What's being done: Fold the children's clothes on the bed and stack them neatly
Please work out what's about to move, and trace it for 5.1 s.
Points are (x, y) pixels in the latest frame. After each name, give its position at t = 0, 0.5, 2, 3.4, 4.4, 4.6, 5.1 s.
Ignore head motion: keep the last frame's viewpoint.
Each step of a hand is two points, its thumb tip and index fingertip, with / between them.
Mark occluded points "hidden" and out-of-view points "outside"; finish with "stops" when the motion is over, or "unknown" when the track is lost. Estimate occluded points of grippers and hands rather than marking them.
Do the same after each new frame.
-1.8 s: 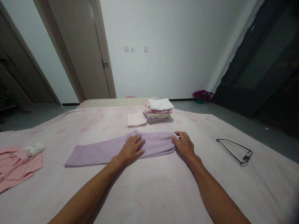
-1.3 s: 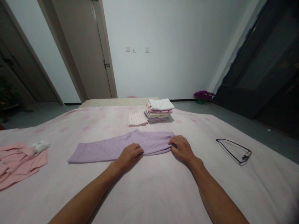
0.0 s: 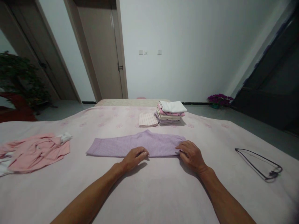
left hand: (146, 153)/(147, 156) (92, 141)/(92, 141) (129, 149)/(129, 139) (112, 148)/(111, 139) (95, 143)/(93, 140) (95, 143)/(88, 143) (96, 142)/(90, 146)
right hand: (181, 152)/(176, 152) (174, 153)/(171, 154) (143, 149)/(143, 138) (152, 137)/(153, 130) (164, 142)/(165, 135) stops

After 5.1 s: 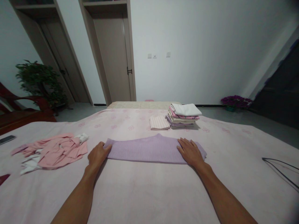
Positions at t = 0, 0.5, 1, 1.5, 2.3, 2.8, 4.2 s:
lilac ribbed children's pants: (154, 149) (163, 149) (163, 149) (167, 148) (167, 148) (166, 149) (176, 149)
left hand: (111, 144)/(106, 147) (135, 149)/(134, 142) (140, 157)/(140, 153) (138, 155)/(139, 153) (142, 155)/(142, 155) (144, 157)/(145, 155) (153, 158)/(162, 153)
right hand: (179, 147)/(178, 141) (171, 151)/(167, 147) (165, 156)/(161, 155) (149, 151)/(147, 153) (146, 151)/(143, 151) (146, 147)/(146, 152) (199, 147)/(194, 142)

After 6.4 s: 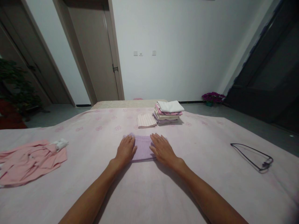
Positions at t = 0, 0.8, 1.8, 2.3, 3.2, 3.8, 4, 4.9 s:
left hand: (135, 146)/(134, 138) (133, 147)/(130, 138) (127, 145)/(125, 138) (127, 145)/(125, 138) (127, 145)/(125, 138) (126, 145)/(121, 140) (126, 145)/(120, 142) (126, 147)/(124, 143)
right hand: (153, 147)/(152, 137) (152, 150)/(153, 140) (153, 150)/(153, 140) (152, 150)/(152, 141) (153, 150)/(152, 141) (153, 150)/(152, 141) (153, 150)/(152, 141) (147, 157)/(145, 145)

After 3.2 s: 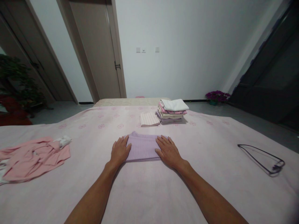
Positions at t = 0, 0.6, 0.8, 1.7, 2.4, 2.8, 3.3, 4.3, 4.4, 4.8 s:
lilac ribbed children's pants: (144, 147) (144, 147) (144, 147) (147, 146) (158, 141) (160, 142) stops
left hand: (129, 144)/(128, 137) (129, 144)/(123, 139) (129, 144)/(123, 141) (129, 146)/(127, 142) (156, 141)/(155, 135) (155, 140)/(157, 134) (164, 147)/(163, 139) (161, 151)/(160, 141) stops
right hand: (156, 149)/(156, 140) (156, 150)/(156, 140) (156, 150)/(156, 140) (150, 156)/(148, 144) (159, 136)/(152, 135) (166, 143)/(160, 136) (167, 141)/(168, 136) (174, 152)/(170, 135) (175, 154)/(168, 138) (172, 147)/(166, 138)

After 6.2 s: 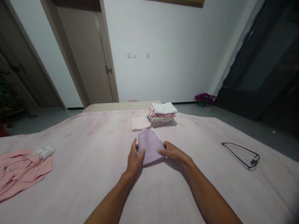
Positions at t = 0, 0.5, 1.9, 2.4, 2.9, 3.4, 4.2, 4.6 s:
lilac ribbed children's pants: (150, 147) (147, 147) (140, 119) stops
pink children's pants: (21, 172) (21, 172) (21, 172) (21, 172) (21, 172) (21, 172) outside (3, 168)
left hand: (144, 149)/(136, 139) (142, 146)/(143, 142) (124, 150)/(127, 145) (124, 151)/(128, 147) (124, 151)/(128, 148) (123, 151)/(127, 147) (47, 167)/(40, 166) (49, 159)/(52, 156)
right hand: (158, 152)/(162, 150) (155, 146)/(157, 143) (143, 117)/(144, 115) (144, 119)/(146, 114) (138, 129)/(138, 121) (146, 144)/(143, 138) (151, 150)/(149, 145) (151, 150)/(149, 145)

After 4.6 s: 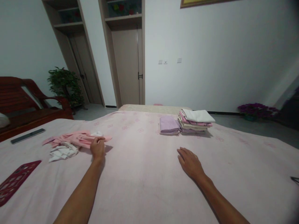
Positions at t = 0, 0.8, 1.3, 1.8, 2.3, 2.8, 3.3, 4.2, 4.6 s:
pink children's pants: (82, 139) (160, 172) (162, 173) (178, 182) (173, 177) (176, 182) (196, 163) (170, 169) (170, 168)
left hand: (103, 140)/(105, 139) (132, 146)/(132, 140) (129, 146)/(129, 139) (163, 179)/(166, 164) (151, 168)/(153, 165) (157, 163)/(155, 152) (176, 185)/(174, 163) (135, 151)/(135, 154) (132, 150)/(131, 151)
right hand: (180, 157)/(178, 151) (182, 157)/(179, 151) (183, 158)/(179, 153) (180, 166)/(173, 156) (191, 156)/(189, 154) (169, 171)/(168, 171) (213, 140)/(214, 139) (211, 154)/(208, 149) (218, 151)/(214, 148)

